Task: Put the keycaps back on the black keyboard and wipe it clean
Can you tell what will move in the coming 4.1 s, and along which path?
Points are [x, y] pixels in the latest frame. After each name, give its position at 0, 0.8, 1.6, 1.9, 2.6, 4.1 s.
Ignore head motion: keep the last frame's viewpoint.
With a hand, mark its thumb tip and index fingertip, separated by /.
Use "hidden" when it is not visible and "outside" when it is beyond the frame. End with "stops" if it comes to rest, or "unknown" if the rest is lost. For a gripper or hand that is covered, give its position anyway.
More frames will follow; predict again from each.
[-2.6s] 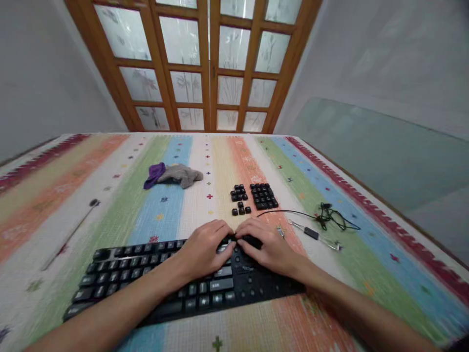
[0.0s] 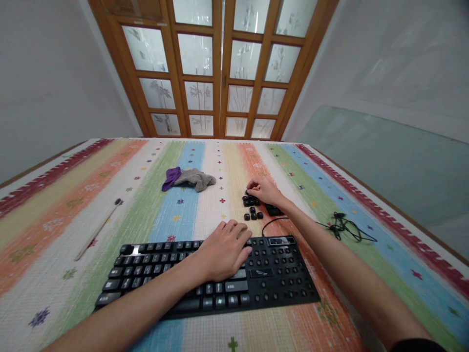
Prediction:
black keycap: [248, 190] [257, 240] [259, 241] [258, 239] [258, 240] hidden
right hand: [249, 191]/[248, 191] [261, 244]/[260, 239] [262, 244]/[262, 244] [261, 243]/[261, 245] [262, 243]/[259, 248] [258, 196]/[256, 196]

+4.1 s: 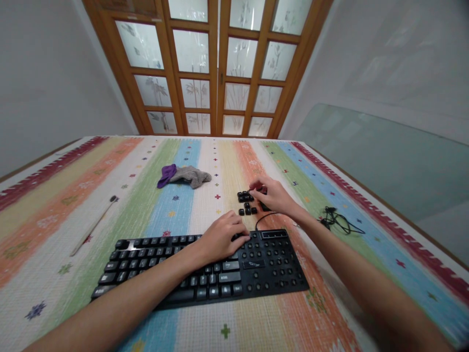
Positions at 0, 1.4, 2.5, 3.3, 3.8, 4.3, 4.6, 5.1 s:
black keycap: [250, 190] [254, 234] stops
black keycap: [240, 194] [240, 194] [240, 194] [240, 193] [241, 198] [247, 239] [244, 244] [246, 245]
left hand: [250, 238]/[249, 240] [249, 241]/[256, 241] [251, 245]/[257, 236] [255, 254]/[260, 240] [250, 243]/[252, 243] [234, 224]/[245, 231] [237, 239]/[247, 237] [246, 242]/[247, 232]
right hand: [252, 192]/[250, 192] [257, 236]/[259, 234] [259, 218]/[257, 218] [241, 193]/[238, 196] [242, 197]/[242, 197] [251, 245]/[250, 245] [251, 248]/[247, 251] [251, 248]/[247, 252]

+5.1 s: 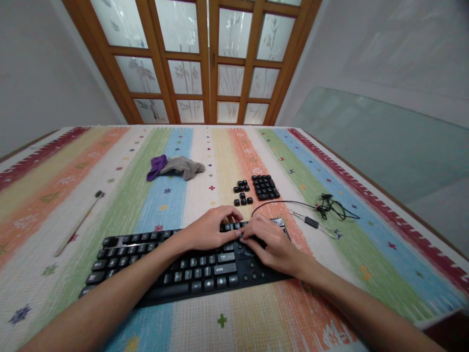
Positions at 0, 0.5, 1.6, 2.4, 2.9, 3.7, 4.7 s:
black keycap: [240, 183] [240, 183] [240, 183] [240, 182] [239, 182] [245, 234] [245, 233]
left hand: [241, 233]/[242, 223] [242, 235]/[243, 224] [243, 236]/[244, 226] [239, 227]/[243, 221] [236, 222]/[243, 216] [237, 225]/[244, 221] [247, 231]/[246, 225]
right hand: [246, 239]/[242, 243] [245, 238]/[237, 239] [242, 235]/[239, 241] [240, 182]/[239, 184] [239, 182]/[239, 181] [250, 238]/[243, 233] [252, 240]/[243, 235]

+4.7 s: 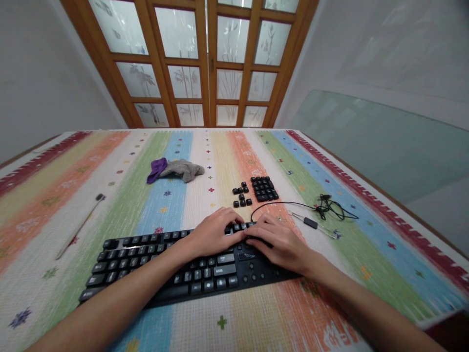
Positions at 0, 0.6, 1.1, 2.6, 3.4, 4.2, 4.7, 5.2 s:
black keycap: [244, 184] [244, 184] [244, 184] [244, 181] [252, 232] stops
left hand: [246, 233]/[245, 226] [246, 233]/[245, 226] [245, 235]/[245, 226] [246, 236]/[246, 233] [248, 242]/[254, 234] [248, 244]/[256, 237] [252, 249]/[257, 240] [242, 227]/[247, 229]
right hand: [251, 241]/[243, 236] [251, 238]/[242, 237] [250, 237]/[244, 236] [246, 181]/[245, 182] [258, 238]/[252, 239] [259, 239]/[252, 239] [256, 238]/[259, 245] [252, 197]/[250, 198]

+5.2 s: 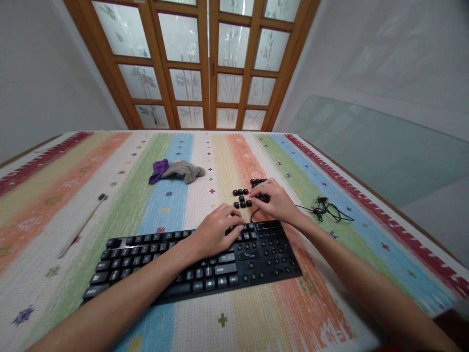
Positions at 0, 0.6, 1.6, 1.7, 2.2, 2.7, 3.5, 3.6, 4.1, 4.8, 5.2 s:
black keycap: [245, 192] [246, 189] [256, 241] stops
right hand: [252, 199]/[250, 200] [250, 191]/[248, 192] [262, 248]/[255, 251] [262, 247]/[256, 251] [260, 249]/[259, 254] [260, 248]/[260, 254] [262, 247]/[264, 255] [261, 247]/[263, 254] [262, 248]/[261, 254] [256, 247]/[262, 255] [256, 248]/[261, 254]

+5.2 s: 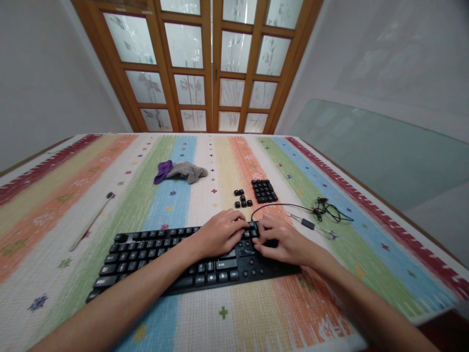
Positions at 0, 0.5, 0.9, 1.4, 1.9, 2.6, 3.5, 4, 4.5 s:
black keycap: [237, 193] [237, 193] [237, 193] [236, 191] [242, 240] [241, 240] [243, 242] stops
left hand: [243, 232]/[251, 230] [242, 231]/[249, 231] [240, 226]/[246, 228] [235, 218]/[246, 218] [230, 210]/[240, 210] [233, 220]/[243, 220] [240, 241]/[249, 228] stops
right hand: [256, 245]/[261, 251] [255, 239]/[260, 245] [242, 195]/[240, 197] [238, 191]/[237, 193] [246, 248]/[242, 248] [246, 247]/[239, 248] [253, 245]/[242, 247] [246, 244]/[243, 245] [247, 244]/[247, 245]

